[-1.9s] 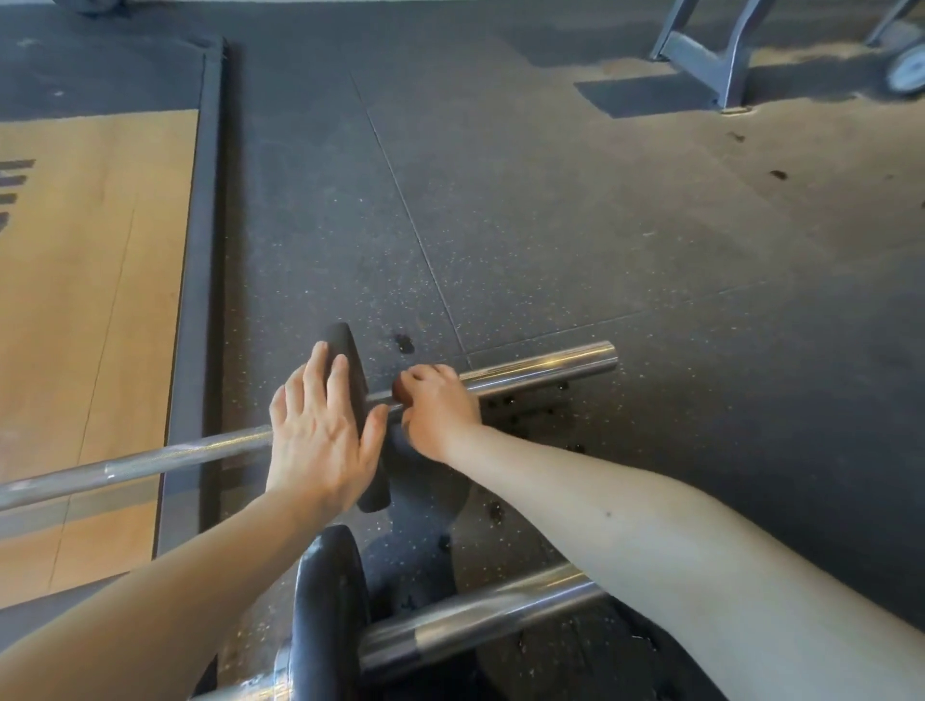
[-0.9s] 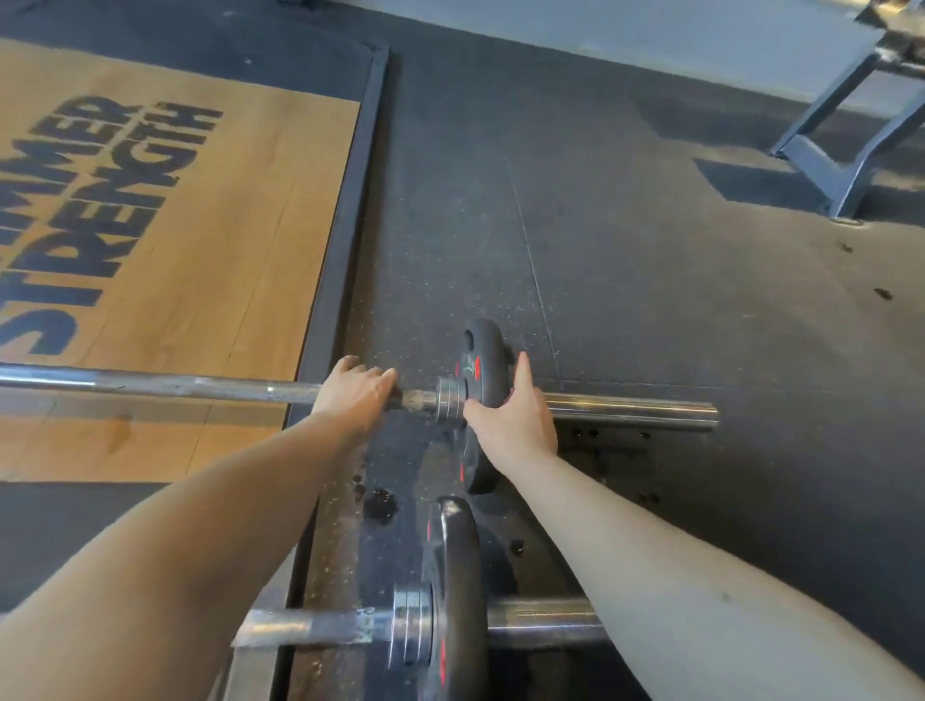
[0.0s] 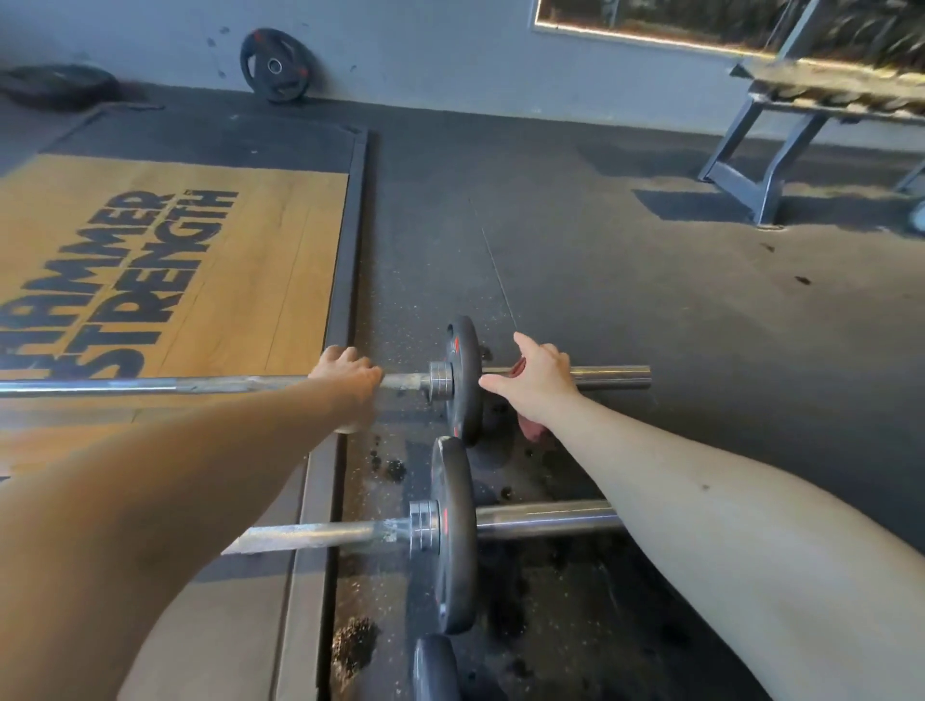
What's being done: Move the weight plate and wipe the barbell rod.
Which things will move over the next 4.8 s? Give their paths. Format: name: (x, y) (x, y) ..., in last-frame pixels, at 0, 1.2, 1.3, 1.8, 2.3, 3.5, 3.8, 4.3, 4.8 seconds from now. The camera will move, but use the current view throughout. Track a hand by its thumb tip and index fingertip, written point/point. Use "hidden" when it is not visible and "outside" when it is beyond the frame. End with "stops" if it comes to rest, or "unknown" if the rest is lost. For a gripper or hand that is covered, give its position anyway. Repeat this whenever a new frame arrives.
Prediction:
red cleaning cloth: (529, 419) (487, 455) (480, 397) (467, 378) (483, 370) (480, 429) (499, 392) (473, 405) (496, 413)
steel barbell rod: (332, 383) (248, 403) (271, 393) (346, 382) (347, 380) (347, 393) (341, 395) (343, 392) (346, 403)
small black weight plate with red labels: (464, 380) (442, 392) (447, 384) (457, 373) (463, 371) (464, 380) (470, 384) (458, 378) (471, 397)
left hand: (377, 405)/(375, 380) (282, 440)/(296, 422) (297, 433)/(314, 406) (357, 407)/(372, 362) (350, 388)/(367, 366) (348, 396)/(375, 366) (358, 393)/(372, 375) (341, 399)/(364, 376) (356, 406)/(365, 389)
right hand: (483, 375)/(521, 334) (441, 406)/(476, 371) (454, 396)/(486, 353) (446, 386)/(471, 328) (470, 365)/(487, 318) (458, 382)/(487, 328) (469, 356)/(479, 320) (449, 369)/(484, 312) (479, 369)/(481, 334)

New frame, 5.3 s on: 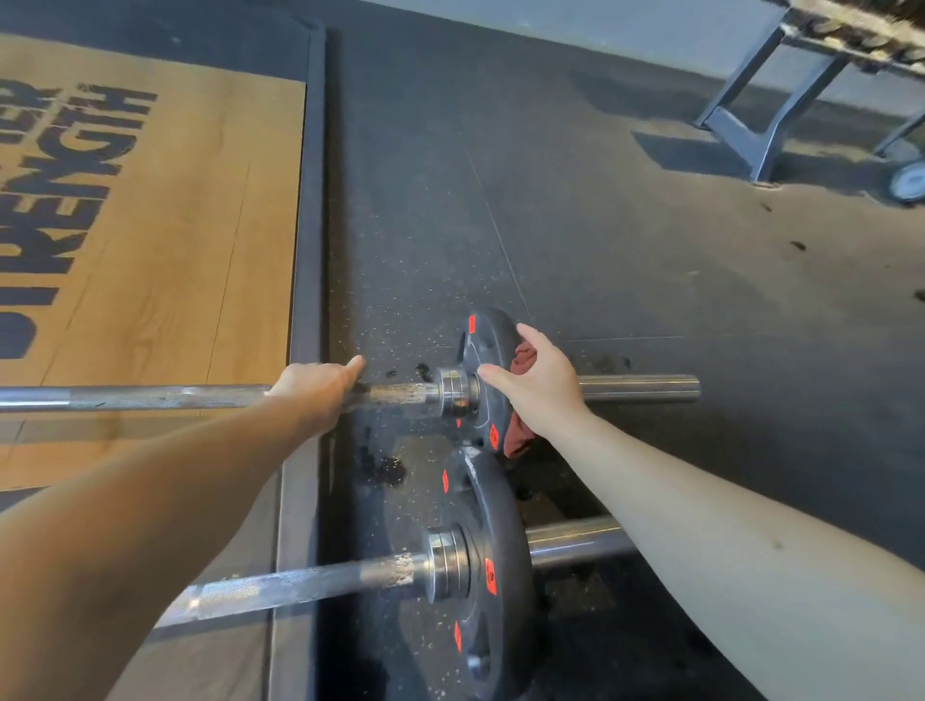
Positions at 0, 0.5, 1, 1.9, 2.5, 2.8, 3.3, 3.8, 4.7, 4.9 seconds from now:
red cleaning cloth: (519, 419) (519, 371) (505, 376) (536, 396) (542, 363) (534, 364) (482, 311) (472, 340) (458, 378) (445, 323)
steel barbell rod: (325, 395) (330, 396) (327, 402) (319, 387) (325, 380) (331, 380) (321, 378) (309, 379) (312, 359) (318, 345)
small black weight plate with red labels: (490, 384) (497, 387) (491, 393) (493, 382) (495, 376) (493, 375) (483, 371) (490, 354) (479, 349) (480, 326)
left hand: (325, 395)/(356, 355) (339, 395)/(362, 356) (343, 405)/(355, 368) (347, 387)/(349, 363) (347, 380)/(352, 361) (346, 377)/(345, 365) (344, 382)/(339, 368) (338, 381)/(343, 367) (341, 366)/(341, 348) (348, 356)/(344, 335)
right hand: (481, 366)/(525, 322) (506, 380)/(522, 320) (502, 386)/(509, 327) (507, 351)/(510, 299) (552, 336)/(545, 324) (540, 386)/(519, 361) (496, 319)/(482, 294) (434, 390)/(447, 329) (437, 340)/(440, 328) (440, 356)/(450, 320)

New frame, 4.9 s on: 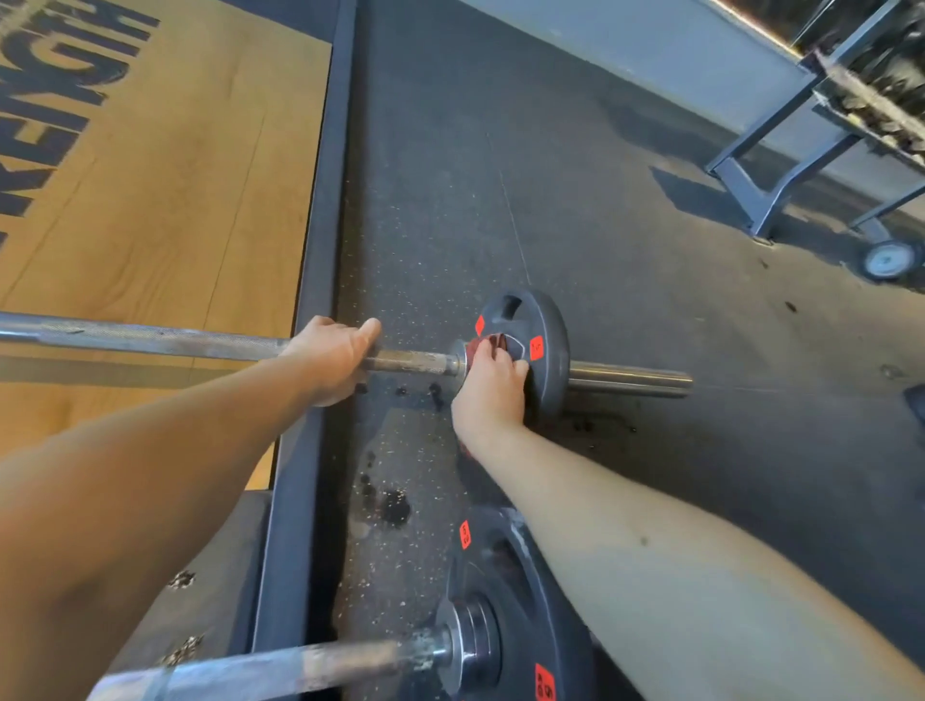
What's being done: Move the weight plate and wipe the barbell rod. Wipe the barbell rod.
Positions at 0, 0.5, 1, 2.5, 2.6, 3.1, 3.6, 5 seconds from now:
red cleaning cloth: (481, 350) (462, 369) (475, 340) (608, 442) (630, 481) (584, 507) (592, 504) outside
steel barbell rod: (332, 354) (331, 322) (340, 321) (330, 403) (341, 408) (337, 417) (350, 411) hidden
small black weight plate with red labels: (523, 361) (515, 330) (516, 329) (529, 419) (530, 420) (533, 429) (543, 430) (510, 442)
left hand: (364, 370)/(365, 348) (372, 342)/(366, 318) (370, 342)/(364, 319) (392, 414)/(375, 386) (398, 418)/(372, 390) (393, 422)/(371, 396) (370, 417)/(373, 404) outside
right hand: (472, 387)/(486, 347) (462, 370)/(493, 330) (466, 373)/(482, 349) (598, 347)/(585, 378) (603, 361)/(613, 430) (535, 430)/(588, 405) (557, 448)/(572, 453) unknown

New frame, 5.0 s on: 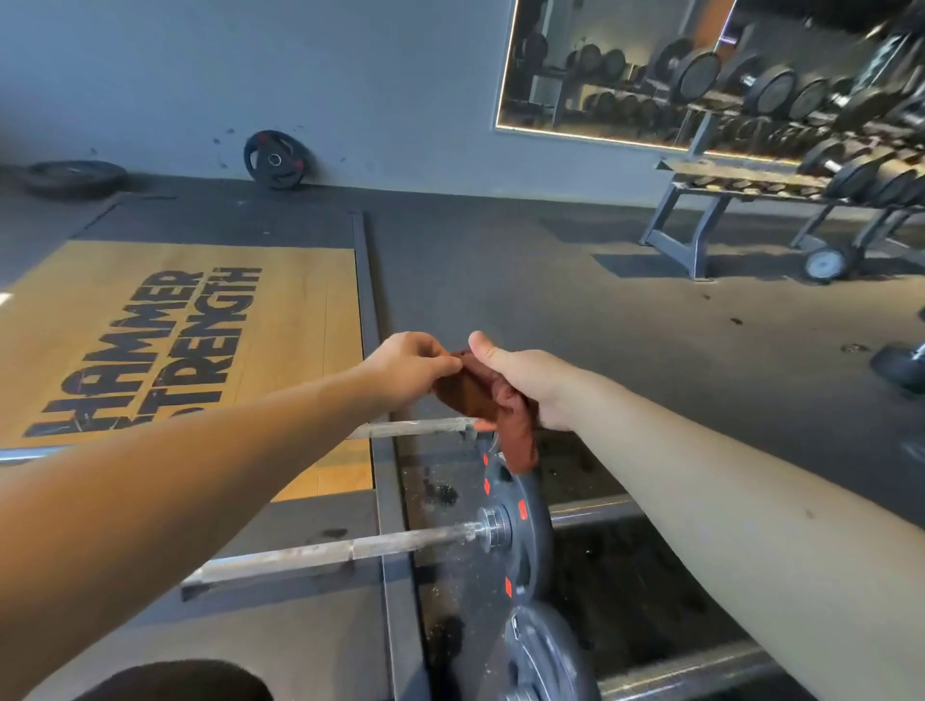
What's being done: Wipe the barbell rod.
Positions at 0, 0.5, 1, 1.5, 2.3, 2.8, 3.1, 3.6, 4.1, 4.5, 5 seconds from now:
red cleaning cloth: (494, 405) (475, 445) (437, 484) (356, 495) (391, 471) (422, 442) (441, 427) (419, 410) (415, 423) (431, 439) (437, 443)
steel barbell rod: (369, 431) (369, 431) (369, 431) (369, 431) (369, 431) (369, 431) (326, 395) (327, 384) (312, 386) (319, 395) (310, 396)
small black weight plate with red labels: (494, 445) (494, 445) (494, 445) (494, 445) (494, 445) (494, 445) (494, 445) (497, 416) (498, 419) (506, 427) (506, 425)
left hand: (461, 360)/(450, 370) (476, 412)/(472, 403) (440, 441)/(430, 440) (348, 460)/(336, 453) (393, 445)/(388, 439) (410, 430)/(405, 431) (354, 430)/(350, 414) (328, 430)/(324, 426) (326, 438)/(321, 434) (323, 457)/(318, 449) (329, 445)/(324, 439)
right hand: (457, 341)/(464, 385) (509, 408)/(504, 414) (481, 443)/(481, 445) (401, 446)/(393, 438) (426, 425)/(434, 435) (455, 423)/(446, 426) (447, 404)/(448, 402) (411, 412)/(411, 410) (415, 426)/(413, 426) (429, 439)/(427, 439) (440, 446)/(434, 447)

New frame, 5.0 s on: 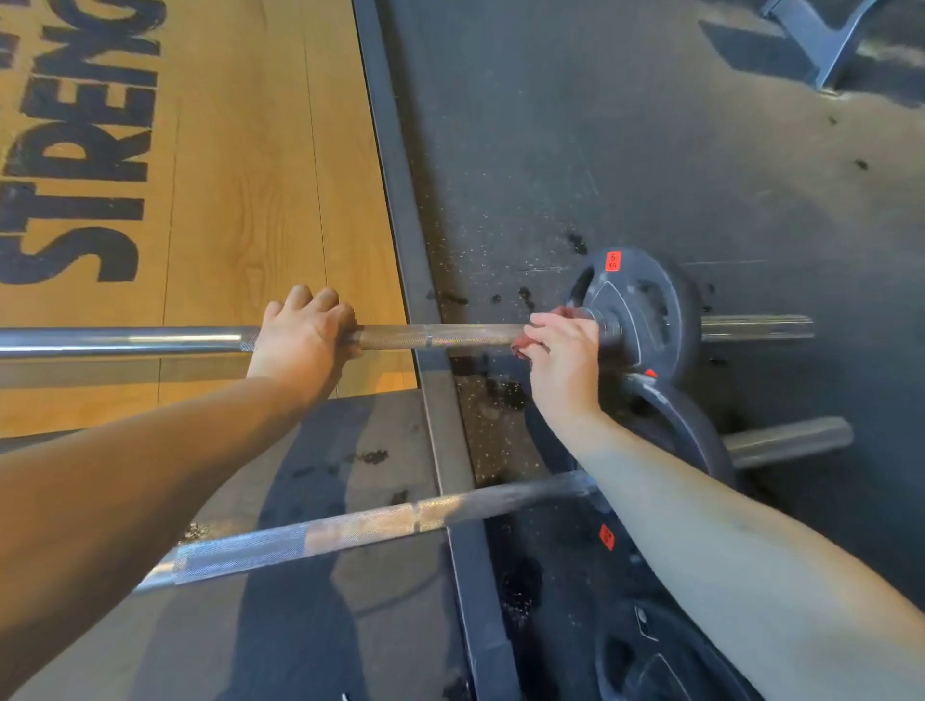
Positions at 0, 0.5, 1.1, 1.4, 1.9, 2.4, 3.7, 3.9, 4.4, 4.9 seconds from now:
red cleaning cloth: (526, 341) (498, 325) (452, 318) (504, 323) (450, 327) (413, 319) (406, 322) (514, 316) (333, 324) (286, 322)
steel barbell rod: (383, 337) (370, 324) (385, 320) (411, 322) (418, 323) (383, 317) (363, 304) (319, 302) (240, 300) (200, 302)
small black weight plate with red labels: (634, 322) (630, 317) (623, 316) (631, 316) (630, 316) (625, 315) (622, 311) (624, 307) (614, 305) (609, 305)
left hand: (357, 335)/(347, 321) (355, 331)/(344, 319) (344, 342)/(333, 328) (355, 336)/(342, 323) (355, 332)/(343, 317) (351, 330)/(338, 317) (358, 321)/(347, 304) (342, 318)/(338, 289) (259, 315)/(250, 307) (259, 311)/(247, 307)
right hand: (531, 345)/(520, 346) (510, 319)/(499, 314) (455, 315)/(450, 306) (512, 321)/(506, 309) (472, 331)/(461, 324) (405, 327)/(395, 319) (415, 317)/(404, 308) (520, 309)/(512, 296) (345, 314)/(331, 309) (296, 312)/(281, 315)

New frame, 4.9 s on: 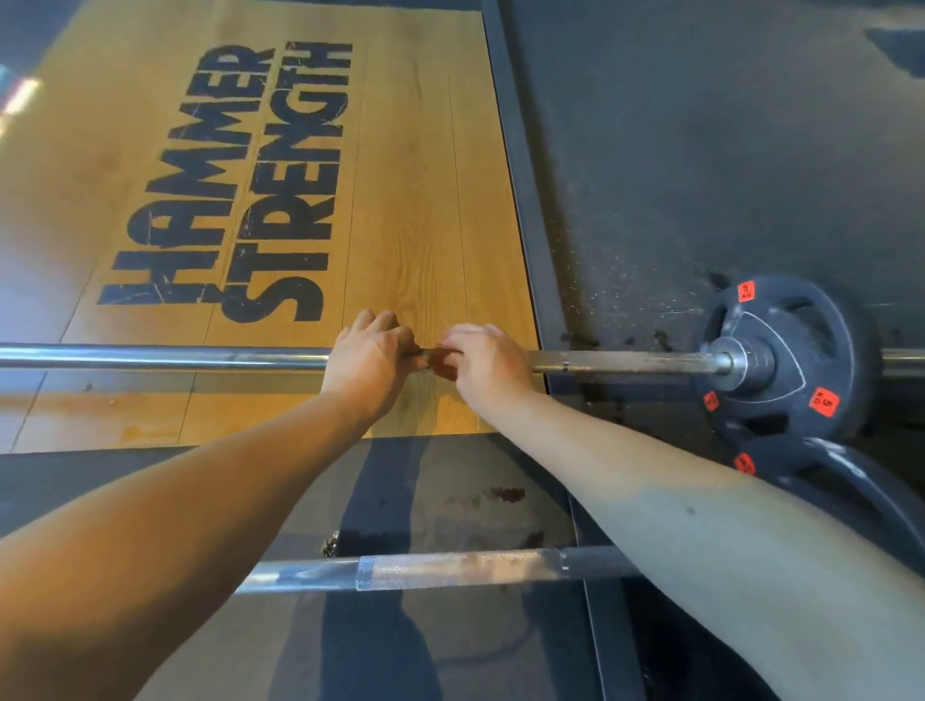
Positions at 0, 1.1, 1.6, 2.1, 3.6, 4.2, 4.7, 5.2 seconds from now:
red cleaning cloth: (444, 363) (463, 357) (496, 358) (483, 357) (481, 324) (615, 321) (509, 318) (581, 301)
steel barbell rod: (426, 360) (432, 356) (434, 359) (437, 356) (428, 323) (464, 321) stops
small black weight plate with red labels: (785, 361) (778, 354) (782, 356) (780, 353) (749, 311) (762, 309) stops
left hand: (423, 353)/(412, 348) (387, 353)/(383, 340) (391, 356)/(386, 342) (391, 355)/(386, 342) (396, 317)/(392, 304) stops
right hand: (453, 354)/(440, 356) (470, 346)/(461, 353) (494, 344)/(485, 352) (484, 343)/(476, 350) (490, 321)/(484, 321) (621, 321)/(611, 310) (510, 330)/(504, 322) (544, 325)/(539, 319)

